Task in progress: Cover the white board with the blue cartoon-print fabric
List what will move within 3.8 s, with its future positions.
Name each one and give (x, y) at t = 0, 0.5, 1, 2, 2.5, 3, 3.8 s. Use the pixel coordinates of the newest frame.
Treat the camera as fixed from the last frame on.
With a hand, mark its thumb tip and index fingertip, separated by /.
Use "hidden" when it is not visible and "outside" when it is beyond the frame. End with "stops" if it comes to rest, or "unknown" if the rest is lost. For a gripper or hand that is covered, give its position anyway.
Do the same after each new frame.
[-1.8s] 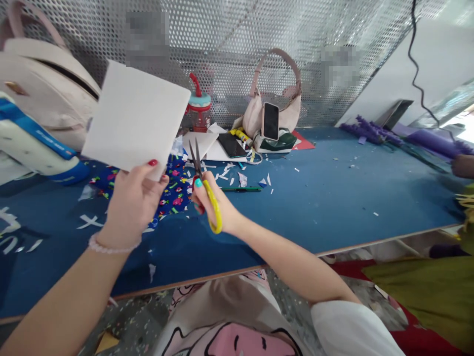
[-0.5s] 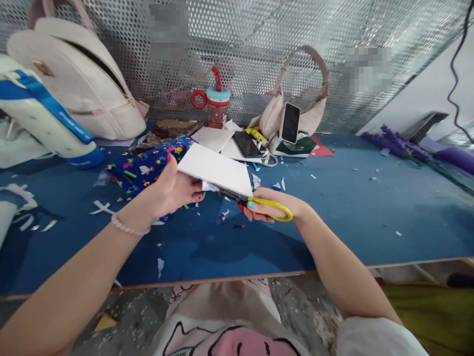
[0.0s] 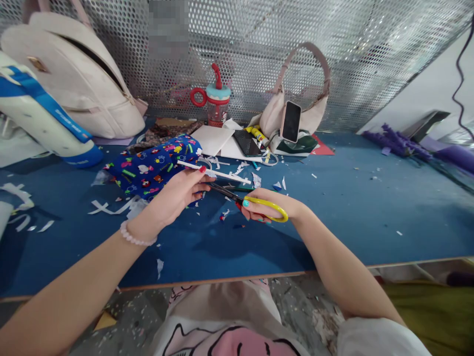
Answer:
white board with blue cartoon-print fabric attached: (214, 173) (213, 172) (214, 175) (215, 182) (216, 183) (214, 185) (210, 187)
scissors with yellow and red handles: (252, 205) (254, 202) (261, 209) (281, 195) (287, 205) (281, 204) (271, 209)
left hand: (208, 167)/(208, 173) (210, 176)/(207, 178) (203, 173)/(204, 180) (215, 190)/(212, 202) (218, 193)/(223, 201) (216, 194)/(219, 212) (210, 192)/(201, 221)
right hand: (238, 208)/(251, 221) (242, 204)/(252, 220) (250, 209)/(256, 228) (256, 198)/(287, 217) (263, 209)/(292, 229) (255, 211)/(287, 227) (246, 219)/(277, 234)

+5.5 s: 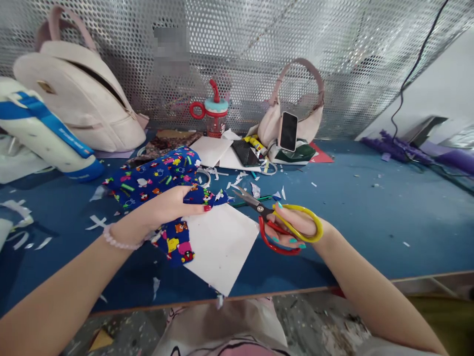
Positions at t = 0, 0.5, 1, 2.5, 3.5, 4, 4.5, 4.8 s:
white board with blue cartoon-print fabric attached: (210, 240) (208, 261) (211, 270) (210, 271) (208, 275) (214, 262) (210, 265) (205, 276)
scissors with yellow and red handles: hidden (274, 235) (271, 239) (265, 242) (265, 248) stops
left hand: (212, 207)/(211, 200) (204, 209)/(205, 203) (212, 217)/(213, 215) (210, 215)/(206, 217) (207, 229)/(228, 210) (210, 225)/(225, 213) (212, 216)/(220, 204) (214, 214)/(217, 196)

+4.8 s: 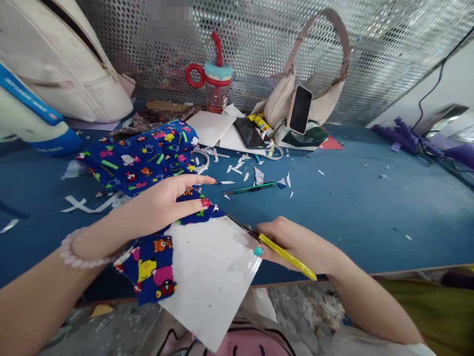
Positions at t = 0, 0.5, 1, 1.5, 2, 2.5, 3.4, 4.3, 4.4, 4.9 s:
white board with blue cartoon-print fabric attached: (200, 269) (199, 270) (201, 273) (200, 269) (203, 270) (205, 272) (210, 280) (216, 258) (218, 263) (217, 266)
left hand: (213, 201)/(216, 180) (212, 202)/(213, 183) (213, 203)/(215, 184) (212, 204)/(214, 185) (212, 205)/(217, 184) (211, 207)/(221, 185) (216, 210)/(226, 187) (216, 211)/(227, 194) (219, 216)/(224, 198) (223, 209)/(222, 214)
right hand: (244, 250)/(271, 250) (239, 246)/(271, 251) (241, 252)/(268, 252) (240, 248)/(269, 250) (241, 245)/(269, 250) (240, 245)/(269, 249) (263, 247)/(276, 260) (256, 246)/(272, 259) (257, 247)/(272, 259) (256, 254)/(275, 261)

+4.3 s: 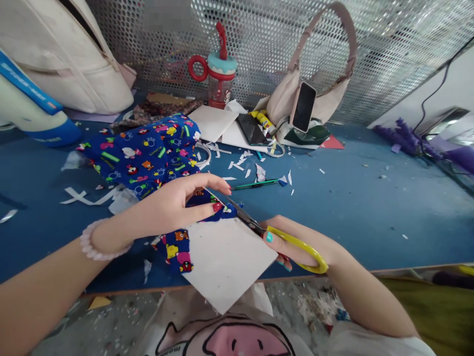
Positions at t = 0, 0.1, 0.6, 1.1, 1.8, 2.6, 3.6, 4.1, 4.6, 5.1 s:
white board with blue cartoon-print fabric attached: (218, 252) (220, 257) (220, 260) (213, 259) (209, 269) (217, 231) (220, 227) (220, 232) (219, 235) (221, 230)
scissors with yellow and red handles: (276, 238) (275, 238) (276, 241) (275, 245) (267, 246) (263, 217) (260, 209) (260, 209) (260, 208) (258, 203)
left hand: (219, 206)/(230, 189) (222, 211)/(227, 193) (226, 204)/(225, 209) (224, 207)/(220, 210) (219, 221)/(222, 224) (228, 189)/(232, 188) (229, 185)/(235, 181) stops
right hand: (260, 241)/(273, 254) (260, 241)/(274, 255) (259, 248)/(276, 256) (249, 249)/(275, 252) (249, 248)/(272, 252) (253, 218)/(267, 218) (251, 209)/(266, 209) (247, 214)/(263, 209) (251, 213)/(263, 211) (254, 204)/(263, 210)

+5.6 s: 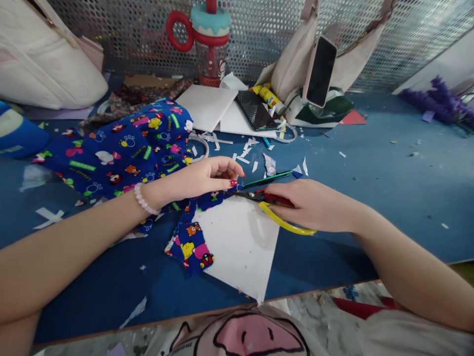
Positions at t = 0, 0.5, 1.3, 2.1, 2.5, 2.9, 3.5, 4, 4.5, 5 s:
white board with blue cartoon-print fabric attached: (230, 241) (231, 240) (233, 238) (235, 235) (235, 234) (234, 229) stops
scissors with yellow and red handles: (269, 204) (269, 203) (266, 199) (272, 197) (277, 197) (278, 195) (273, 194) (272, 194) (268, 195) (267, 194)
right hand: (266, 206)/(275, 209) (266, 204)/(279, 209) (262, 201)/(273, 202) (266, 199)/(276, 204) (272, 200)/(280, 203) (275, 198)/(281, 201) (272, 198)/(280, 201) (271, 197)/(278, 200) (266, 198)/(273, 198) (268, 196)/(275, 197)

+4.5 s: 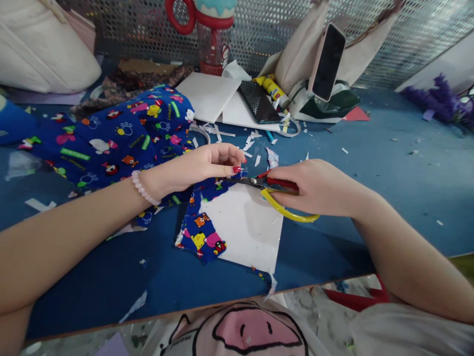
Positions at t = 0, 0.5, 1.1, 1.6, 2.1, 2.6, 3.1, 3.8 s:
white board with blue cartoon-print fabric attached: (234, 222) (233, 221) (233, 221) (231, 220) (232, 220) (232, 219) (234, 217) (239, 206)
scissors with yellow and red handles: (271, 190) (269, 189) (267, 190) (266, 190) (265, 188) (264, 187) (269, 188) (293, 181)
left hand: (236, 175)/(243, 165) (236, 175)/(242, 164) (235, 174)/(242, 164) (236, 175)/(240, 164) (237, 174)/(240, 164) (238, 172)/(241, 162) (233, 146)/(241, 149) (237, 169)/(236, 158)
right hand: (269, 193)/(276, 193) (271, 191)/(277, 191) (267, 193)/(273, 190) (268, 192)/(275, 192) (266, 191)/(272, 188) (266, 189)/(271, 187) (269, 188)/(272, 187) (284, 176)/(290, 186)

